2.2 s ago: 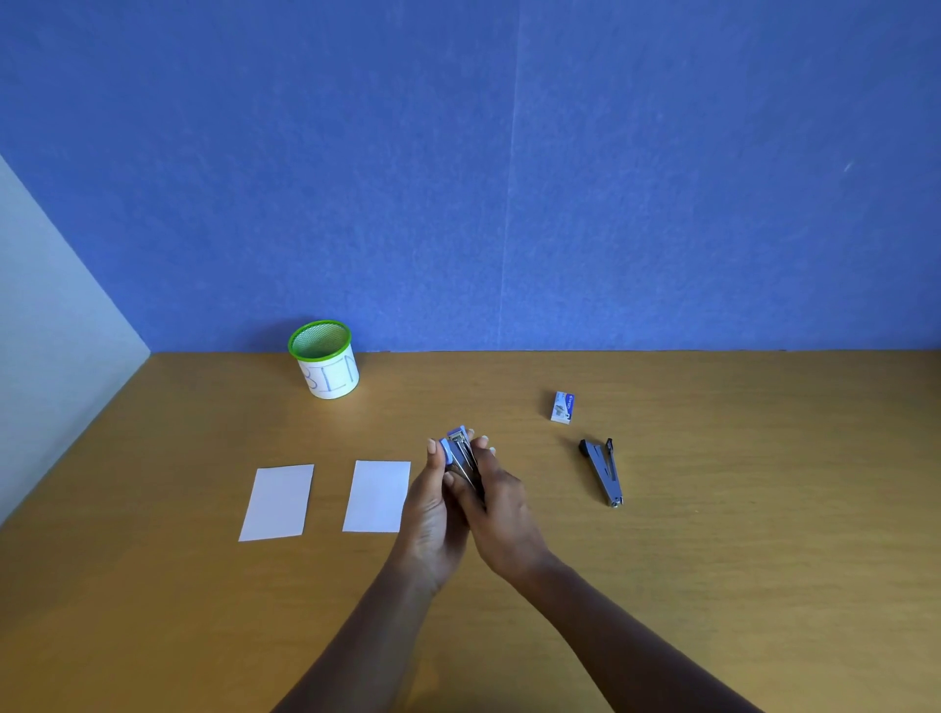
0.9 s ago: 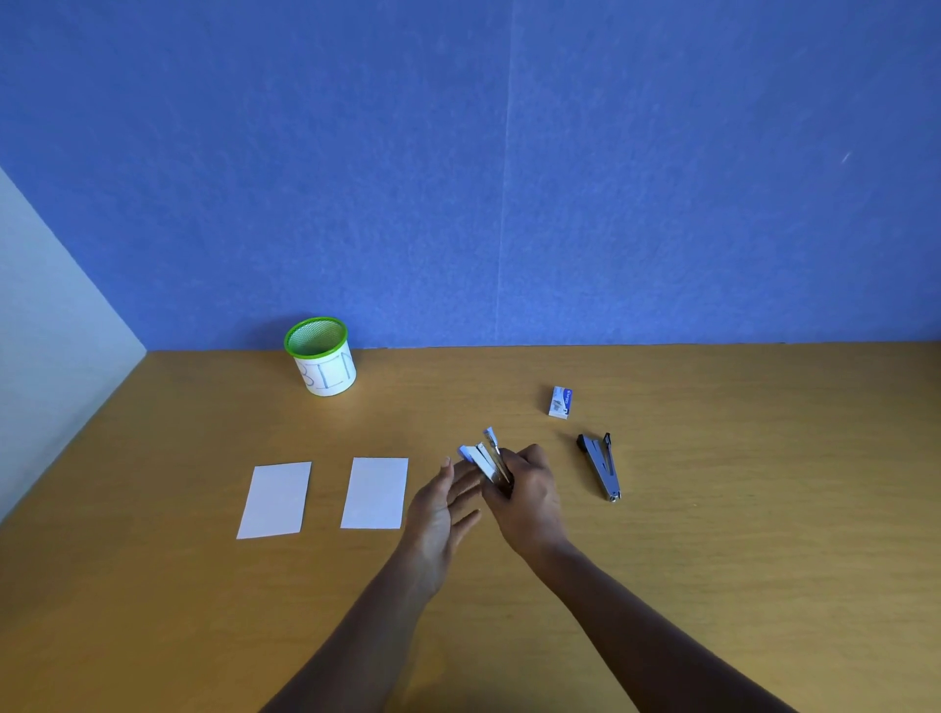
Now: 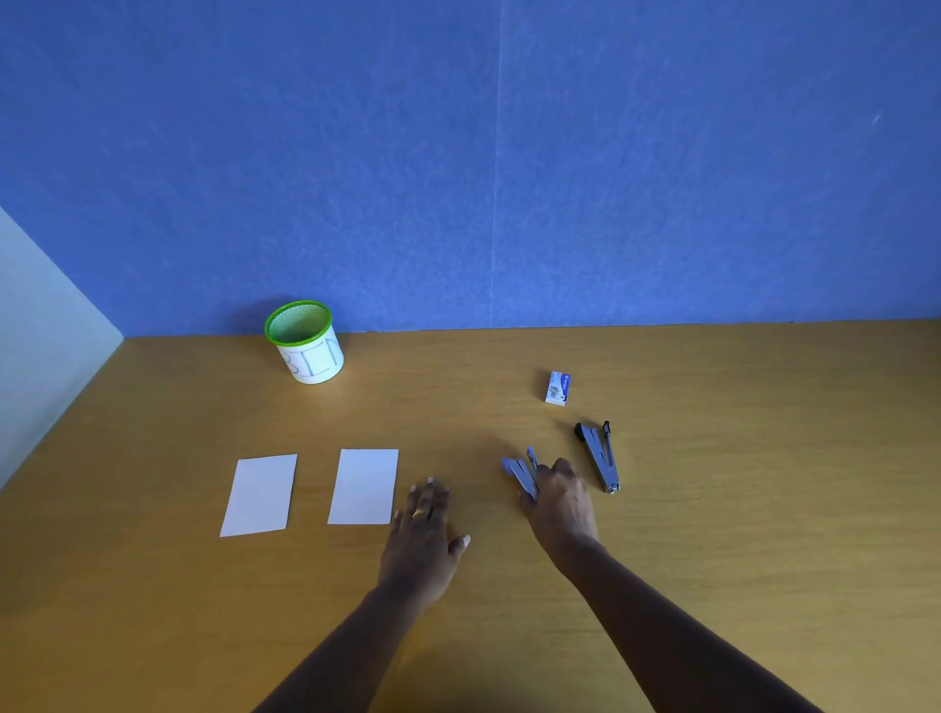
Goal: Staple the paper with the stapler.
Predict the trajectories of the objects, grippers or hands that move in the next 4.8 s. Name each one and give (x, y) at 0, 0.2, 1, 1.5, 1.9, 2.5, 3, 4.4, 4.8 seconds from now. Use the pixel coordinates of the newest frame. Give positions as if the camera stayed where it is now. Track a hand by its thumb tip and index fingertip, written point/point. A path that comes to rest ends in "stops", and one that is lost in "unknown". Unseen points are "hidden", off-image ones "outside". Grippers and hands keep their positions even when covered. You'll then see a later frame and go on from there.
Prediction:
light blue stapler: (523, 475) (521, 474) (517, 475) (517, 475) (514, 484) (525, 456) (536, 456) (479, 506) (480, 488)
white paper sheet: (363, 487) (363, 487) (367, 484) (378, 487) (407, 459) (463, 450) (473, 454) (435, 447) (460, 452)
left hand: (465, 526)/(444, 475) (466, 525)/(443, 474) (370, 500)/(307, 489) (379, 503)/(348, 499) (408, 483)/(396, 474) (441, 440)/(439, 439) (451, 468)/(431, 442) (418, 446)/(417, 448) (441, 452)/(439, 449)
right hand: (528, 481)/(536, 466) (523, 480)/(532, 464) (516, 482)/(527, 465) (519, 482)/(528, 465) (509, 483)/(512, 499) (483, 452)/(488, 446) (493, 452)/(506, 448) (474, 459)/(455, 487) (469, 444)/(454, 471)

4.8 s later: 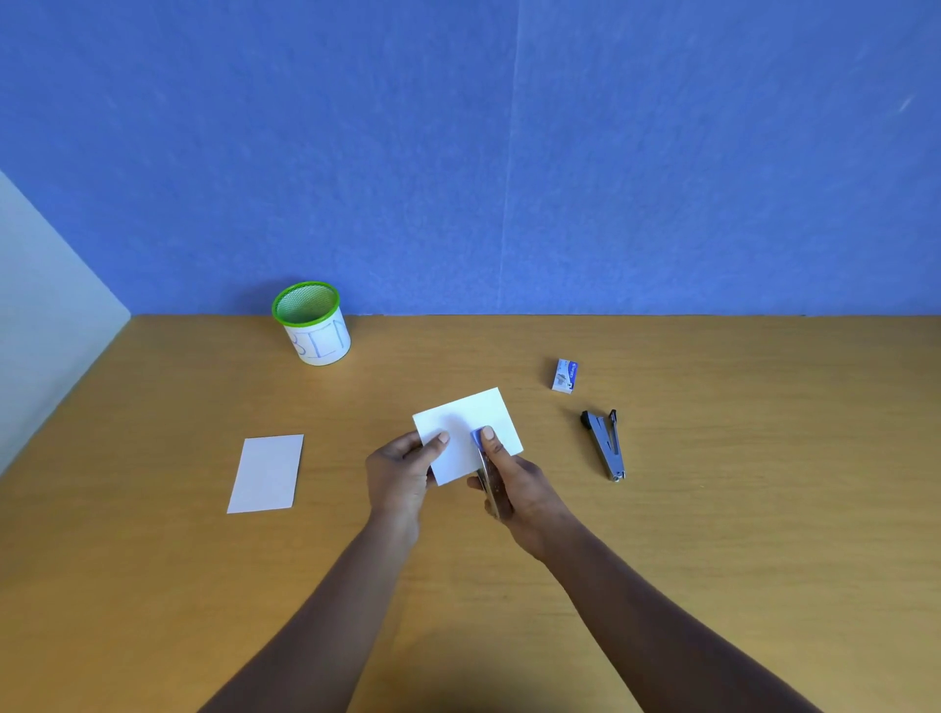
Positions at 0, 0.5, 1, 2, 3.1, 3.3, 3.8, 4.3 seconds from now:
left hand: (448, 436)/(447, 433) (458, 438)/(459, 433) (462, 437)/(459, 434) (469, 441)/(465, 435) (481, 429)/(481, 443) (490, 439)/(482, 432) (487, 435)/(475, 434) (452, 410)/(476, 423)
right hand: (477, 428)/(460, 455) (474, 429)/(471, 452) (477, 426)/(470, 443) (470, 434)/(469, 449) (464, 433)/(465, 447) (463, 433)/(462, 443) (462, 436)/(466, 443) (464, 424)/(463, 431)

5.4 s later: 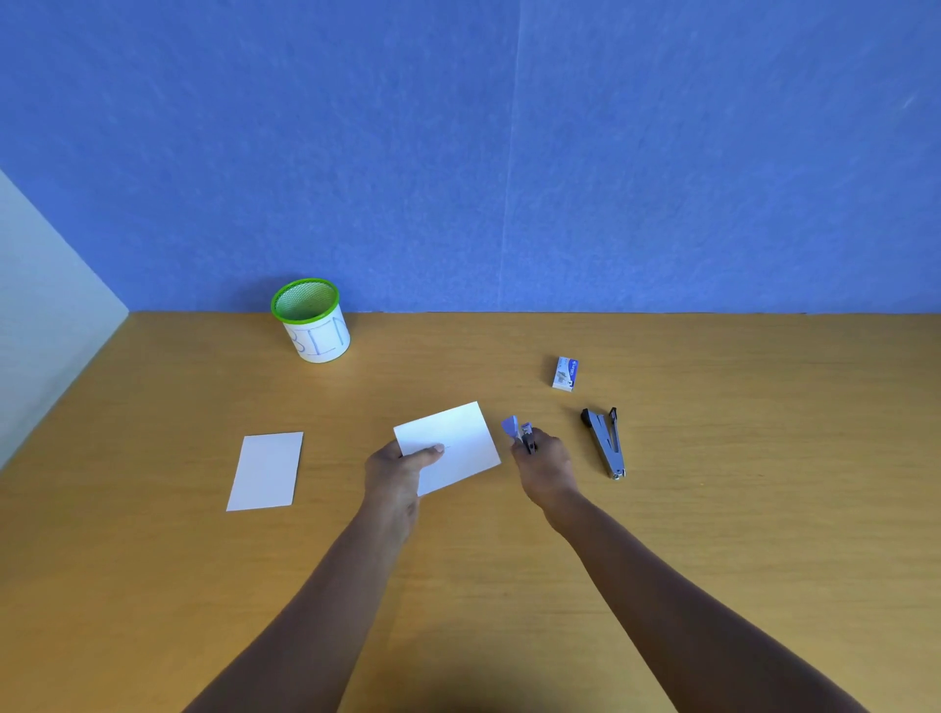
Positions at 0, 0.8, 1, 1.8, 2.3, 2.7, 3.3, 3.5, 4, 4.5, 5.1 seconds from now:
light blue stapler: (522, 437) (534, 450) (533, 444) (538, 463) stops
white paper sheet: (447, 448) (458, 442) (459, 433) (474, 215) (448, 118) (407, 138) (455, 103) (484, 141) (475, 161) (439, 201) (385, 188)
left hand: (447, 451)/(436, 438) (457, 441)/(443, 430) (457, 433)/(445, 422) (423, 185)/(431, 241) (346, 45)/(373, 194) (338, 97)/(371, 213) (418, 125)/(454, 92) (387, 138)/(369, 84) (389, 170)/(357, 97) (359, 202)/(335, 153) (394, 202)/(316, 142)
right hand: (516, 437)/(514, 450) (540, 459)/(549, 440) (527, 430)/(542, 421) (489, 222)/(472, 217) (473, 131)/(448, 130) (475, 138)/(586, 45) (436, 121)/(452, 119) (500, 171)/(497, 128) (496, 176)/(485, 149) (490, 213)/(456, 197) (418, 216)/(396, 183)

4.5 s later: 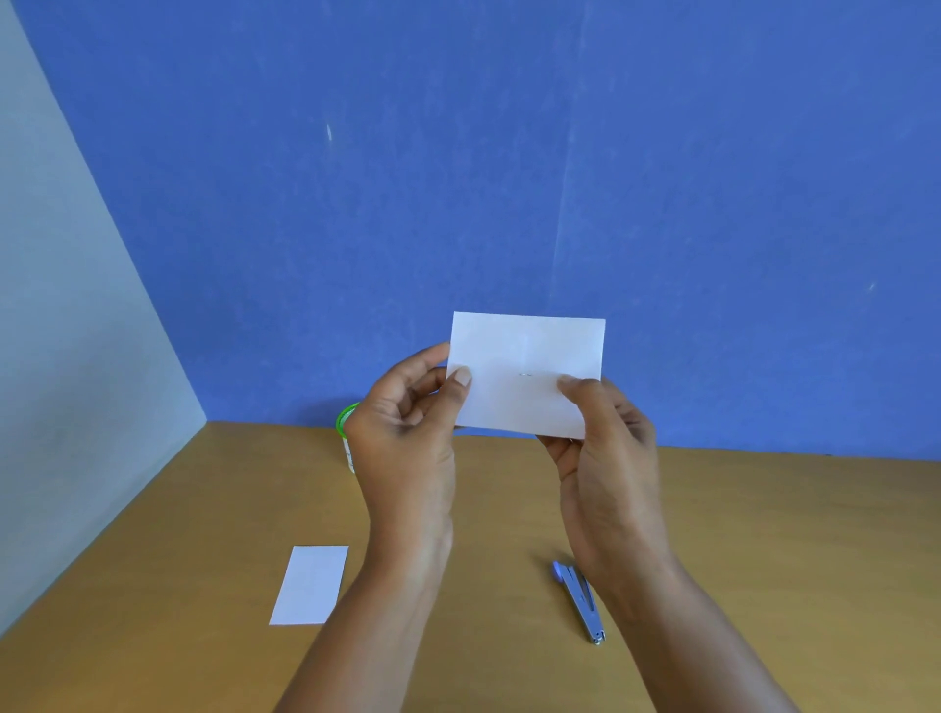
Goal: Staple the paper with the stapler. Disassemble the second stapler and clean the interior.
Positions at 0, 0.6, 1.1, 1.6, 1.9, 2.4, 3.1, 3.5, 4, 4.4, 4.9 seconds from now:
white paper sheet: (526, 375) (487, 363) (481, 376) (434, 419) (393, 399) (362, 408) (366, 421) stops
left hand: (465, 368)/(456, 340) (491, 370)/(436, 326) (443, 375)/(427, 354) (378, 441)/(376, 430) (363, 443)/(346, 424) (380, 460)/(349, 423) (385, 462)/(350, 423) (385, 464)/(350, 423) (407, 483)/(370, 441) (473, 555)/(439, 509) (497, 587)/(476, 552)
right hand: (553, 378)/(536, 372) (501, 376)/(490, 356) (496, 382)/(486, 366) (456, 420)/(449, 400) (419, 390)/(398, 385) (382, 402)/(370, 397) (382, 429)/(376, 404) (373, 414)/(380, 398) (451, 458)/(451, 444) (555, 556)/(563, 531) (578, 616)/(587, 588)

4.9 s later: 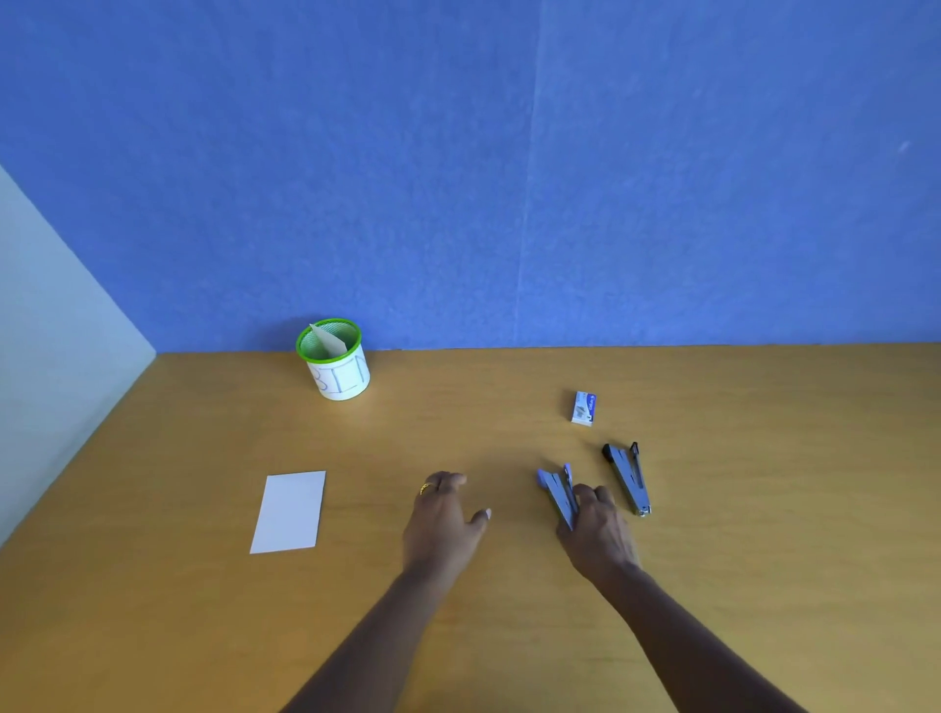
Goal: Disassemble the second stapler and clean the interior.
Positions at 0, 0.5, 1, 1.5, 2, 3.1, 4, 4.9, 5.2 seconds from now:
light blue stapler: (562, 494) (532, 474) (532, 483) stops
black-tipped metal stapler: (629, 478) (629, 478) (629, 478) (610, 461) (524, 480) (462, 481) (459, 469) (419, 497) (418, 480)
left hand: (482, 501)/(459, 468) (499, 505)/(474, 471) (518, 508)/(497, 474) (519, 512)/(501, 487) (512, 473)/(501, 466) (454, 459)/(478, 482) (449, 461)/(468, 482) (368, 451)/(399, 461) (344, 452)/(387, 462)
right hand: (565, 520)/(574, 492) (511, 493)/(527, 473) (616, 482)/(609, 445) (627, 500)/(604, 465) (536, 503)/(536, 458) (452, 452)/(476, 466) (447, 452)/(471, 460) (450, 469)/(457, 463) (482, 453)/(488, 446)

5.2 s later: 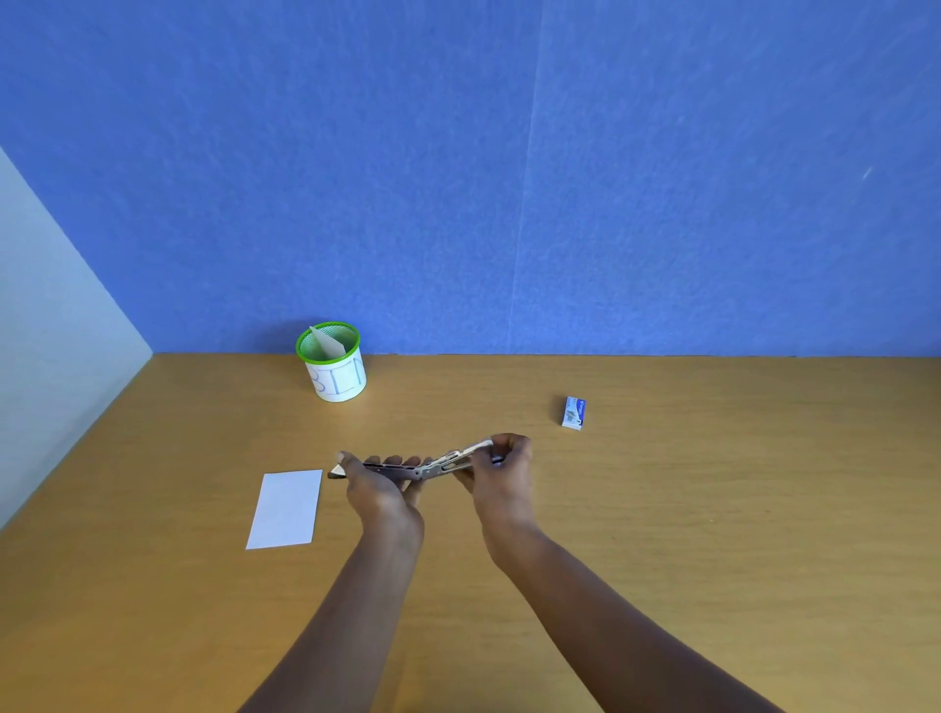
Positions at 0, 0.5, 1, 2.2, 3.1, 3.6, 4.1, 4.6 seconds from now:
black-tipped metal stapler: (418, 472) (481, 468) (471, 499) (452, 498) (448, 503) (443, 511) (439, 501) (451, 492)
left hand: (344, 447)/(386, 457) (451, 466)/(457, 473) (478, 447)/(498, 472) (460, 440)/(479, 461) (455, 437)/(474, 465) (445, 448)/(461, 484) (430, 431)/(458, 467) (448, 426)/(472, 457)
right hand: (477, 450)/(483, 442) (527, 422)/(539, 410) (494, 420)/(481, 406) (451, 450)/(458, 443) (455, 466)/(456, 444) (462, 475)/(457, 479) (438, 488)/(443, 487) (465, 422)/(462, 407)

